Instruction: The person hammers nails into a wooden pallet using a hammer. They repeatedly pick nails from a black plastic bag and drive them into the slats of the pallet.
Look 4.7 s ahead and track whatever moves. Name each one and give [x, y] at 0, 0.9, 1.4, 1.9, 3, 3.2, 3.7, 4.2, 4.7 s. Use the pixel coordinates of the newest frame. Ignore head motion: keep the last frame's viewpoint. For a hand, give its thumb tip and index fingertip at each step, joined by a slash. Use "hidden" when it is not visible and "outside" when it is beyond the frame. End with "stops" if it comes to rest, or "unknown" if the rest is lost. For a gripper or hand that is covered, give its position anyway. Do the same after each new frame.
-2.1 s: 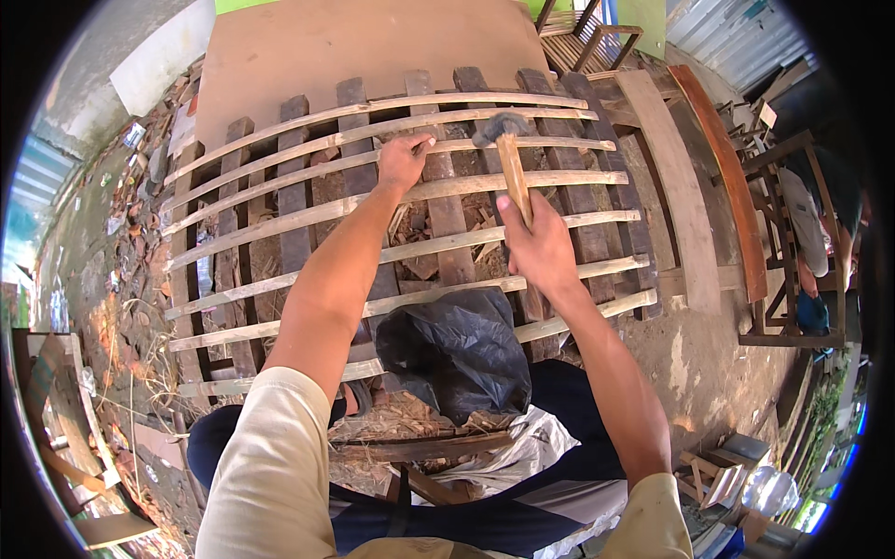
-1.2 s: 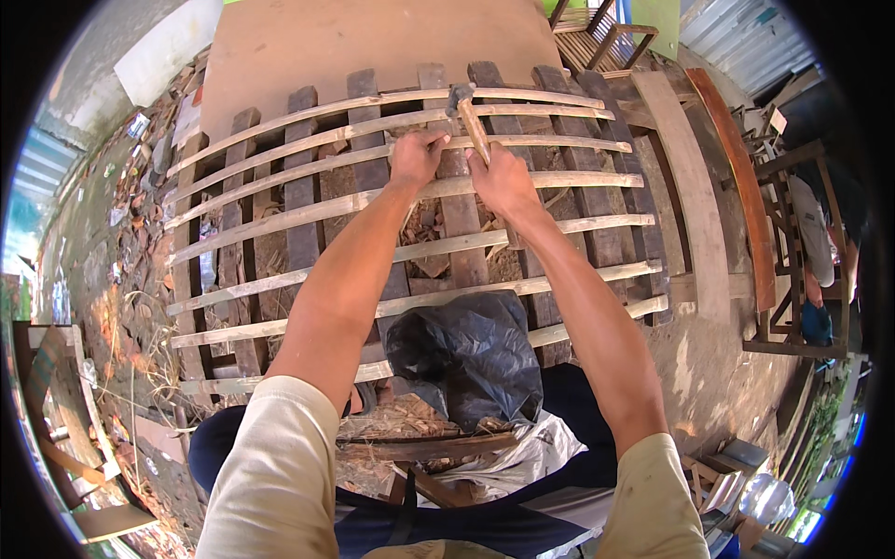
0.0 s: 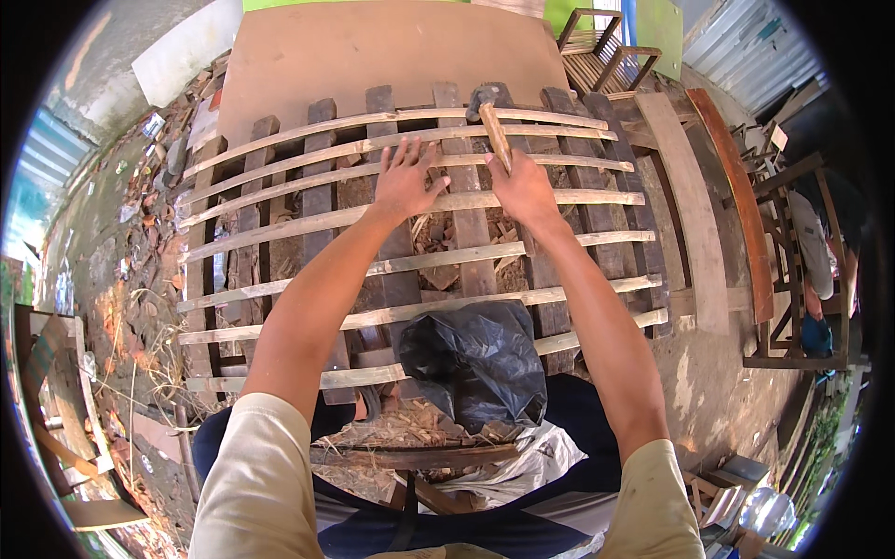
claw hammer with wooden handle: [496, 136] [482, 128] [483, 160] [479, 171] [491, 181] [523, 238] [540, 316] [526, 313] [519, 314]
left hand: [442, 178]/[431, 144] [429, 192]/[408, 157] [435, 194]/[418, 157] [432, 193]/[413, 155] [420, 242]/[403, 212] [442, 310]/[435, 297] [448, 352]/[445, 346] [454, 347]/[452, 335] [461, 341]/[463, 333]
right hand: [482, 155]/[499, 170] [473, 151]/[490, 168] [479, 173]/[497, 186] [474, 185]/[489, 196] [481, 195]/[496, 217] [505, 270]/[524, 291] [506, 349]/[523, 353] [497, 360]/[520, 347] [493, 360]/[516, 347]

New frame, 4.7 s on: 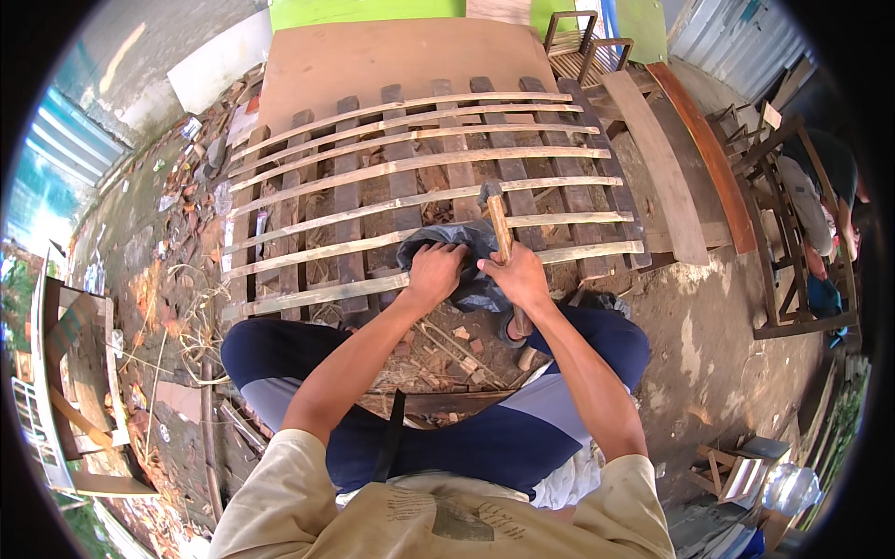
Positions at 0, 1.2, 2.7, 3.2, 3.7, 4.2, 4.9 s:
claw hammer with wooden handle: [501, 228] [462, 192] [456, 179] [369, 126] [368, 133] [368, 129] [359, 141]
small metal nail: hidden [443, 232] [438, 220] [337, 148] [347, 153] stops
left hand: [460, 263]/[461, 256] [437, 231]/[441, 228] [428, 226]/[430, 220] [339, 149]/[338, 146] [349, 151]/[348, 148] stops
right hand: [481, 264]/[503, 260] [448, 234]/[466, 231] [444, 217]/[460, 213] [383, 148]/[385, 143] [378, 152]/[383, 147] [372, 150]/[381, 146] [360, 151]/[373, 149]

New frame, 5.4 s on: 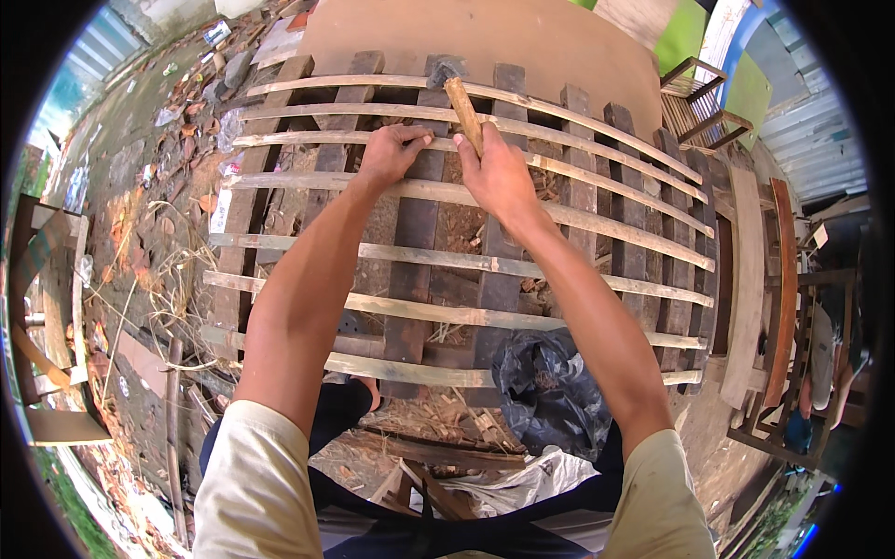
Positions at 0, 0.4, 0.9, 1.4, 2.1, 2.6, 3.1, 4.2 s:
claw hammer with wooden handle: [466, 115] [457, 138] [460, 143] [466, 137] [473, 129] [462, 152] [479, 110] [463, 152]
left hand: [428, 141]/[429, 132] [428, 142]/[429, 132] [430, 140]/[430, 132] [434, 139]/[428, 133] [415, 161]/[405, 121] unknown
right hand: [458, 145]/[478, 154] [454, 161]/[476, 163] [454, 164]/[475, 168] [458, 161]/[474, 169] [466, 154]/[485, 161] [455, 167]/[475, 176] [456, 145]/[473, 154] [453, 164]/[472, 170]

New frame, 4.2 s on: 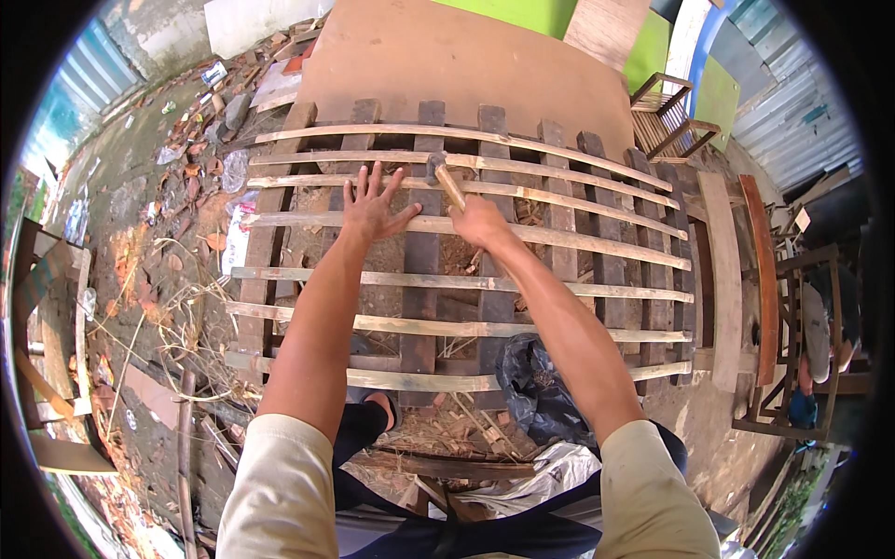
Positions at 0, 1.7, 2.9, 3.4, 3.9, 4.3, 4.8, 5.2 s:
claw hammer with wooden handle: [453, 190] [579, 331] [589, 318] [591, 320] [595, 320] [569, 315] [463, 256] [317, 184]
small metal nail: hidden hidden hidden hidden [541, 346] [532, 353] [444, 314] [278, 212]
right hand: [446, 201]/[462, 206] [561, 359]/[573, 356] [571, 345]/[584, 341] [572, 347]/[587, 341] [568, 359]/[582, 349] [542, 363]/[560, 350] [445, 303]/[461, 294] [323, 218]/[329, 206]

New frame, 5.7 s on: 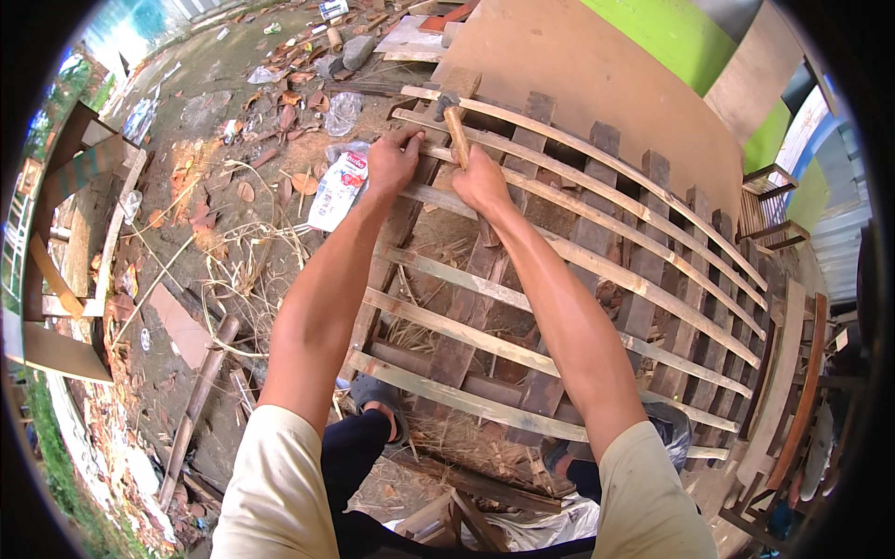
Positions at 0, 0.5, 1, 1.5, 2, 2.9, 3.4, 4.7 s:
claw hammer with wooden handle: [459, 137] [458, 136] [455, 139] [455, 133] [447, 140] [452, 129] [455, 124] [476, 82]
left hand: [421, 135]/[419, 131] [414, 133]/[412, 129] [419, 140]/[414, 134] [420, 140]/[417, 133] [424, 141]/[419, 134] [421, 145]/[420, 136] [415, 161]/[410, 138] [409, 161]/[409, 138]
right hand: [458, 170]/[461, 159] [459, 169]/[461, 159] [456, 169]/[460, 161] [451, 159]/[465, 156] [442, 148]/[461, 156] [443, 155]/[461, 165] [453, 140]/[466, 141] [455, 114]/[470, 136]

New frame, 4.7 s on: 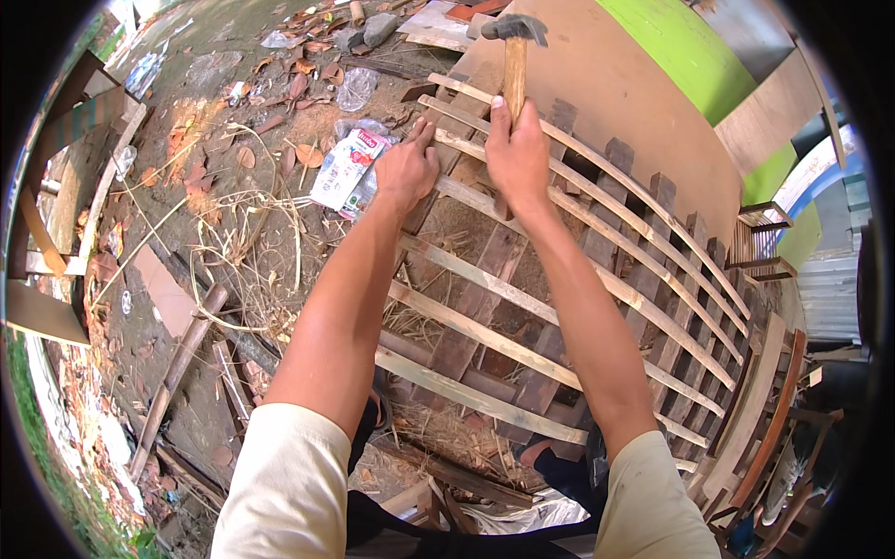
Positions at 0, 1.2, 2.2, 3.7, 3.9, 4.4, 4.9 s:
claw hammer with wooden handle: [515, 84] [475, 120] [464, 157] [691, 376] [689, 379] [680, 383] [642, 408]
left hand: [428, 149]/[430, 126] [424, 149]/[427, 126] [429, 149]/[430, 126] [559, 213]/[555, 191] [561, 226]/[555, 191] [601, 439]/[608, 435] [598, 423]/[602, 415]
right hand: [490, 112]/[498, 135] [477, 145]/[490, 160] [468, 182]/[480, 192] [681, 400]/[674, 408] [681, 399]/[674, 406] [658, 410]/[655, 415] [621, 435]/[623, 439]

